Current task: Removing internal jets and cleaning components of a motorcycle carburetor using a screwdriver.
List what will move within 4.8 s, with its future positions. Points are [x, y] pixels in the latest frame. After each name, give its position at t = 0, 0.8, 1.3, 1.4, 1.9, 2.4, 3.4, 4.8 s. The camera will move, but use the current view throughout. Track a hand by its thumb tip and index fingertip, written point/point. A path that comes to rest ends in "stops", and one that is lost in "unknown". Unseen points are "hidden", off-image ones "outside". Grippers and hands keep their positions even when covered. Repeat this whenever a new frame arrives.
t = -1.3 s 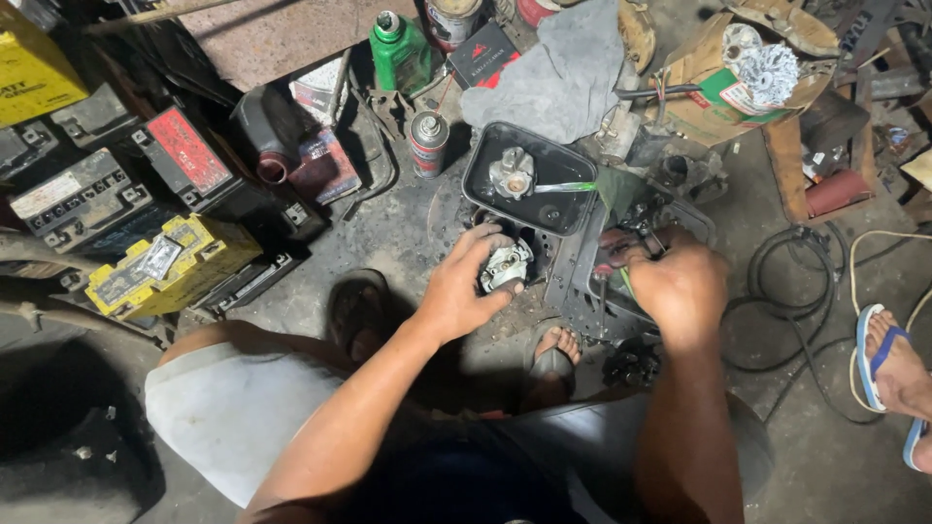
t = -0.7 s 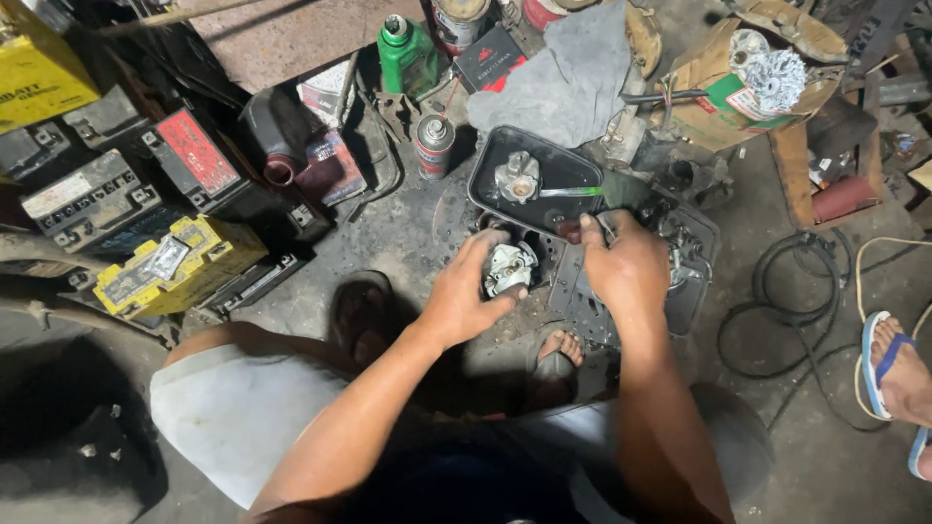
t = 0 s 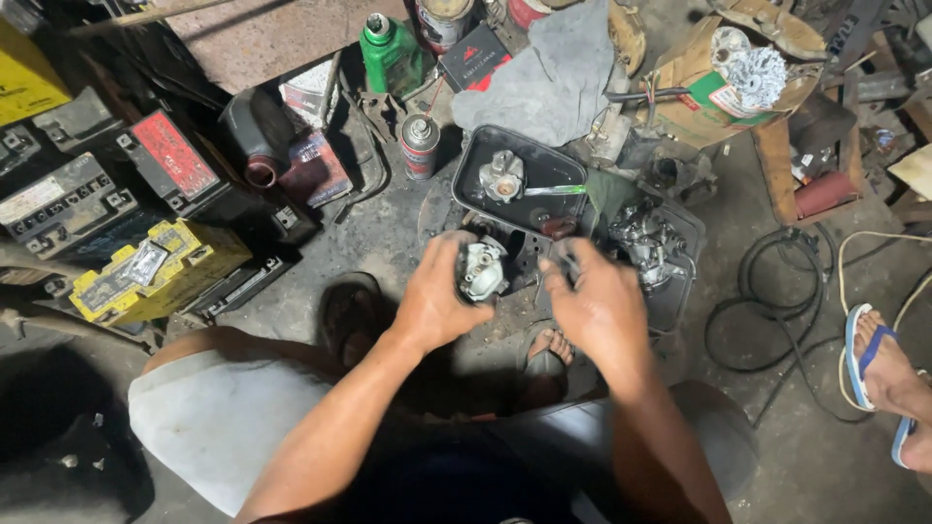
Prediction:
metal carburetor body with white float: [481, 269] [441, 237] [445, 236] [446, 236] [446, 237] [455, 245] [457, 244] [460, 240]
small thin screwdriver: [566, 261] [482, 260] [482, 259] [483, 259] [485, 267] [493, 263] [479, 295] [474, 286]
left hand: [487, 310]/[473, 238] [462, 262]/[421, 216] [466, 262]/[425, 216] [465, 262]/[425, 216] [466, 266]/[428, 211] [468, 282]/[444, 214] [453, 281]/[440, 219] [452, 274]/[436, 219]
right hand: [546, 272]/[555, 257] [484, 269]/[494, 228] [484, 267]/[497, 228] [485, 268]/[496, 227] [483, 274]/[499, 240] [492, 264]/[490, 241] [451, 279]/[462, 271] [451, 277]/[471, 268]

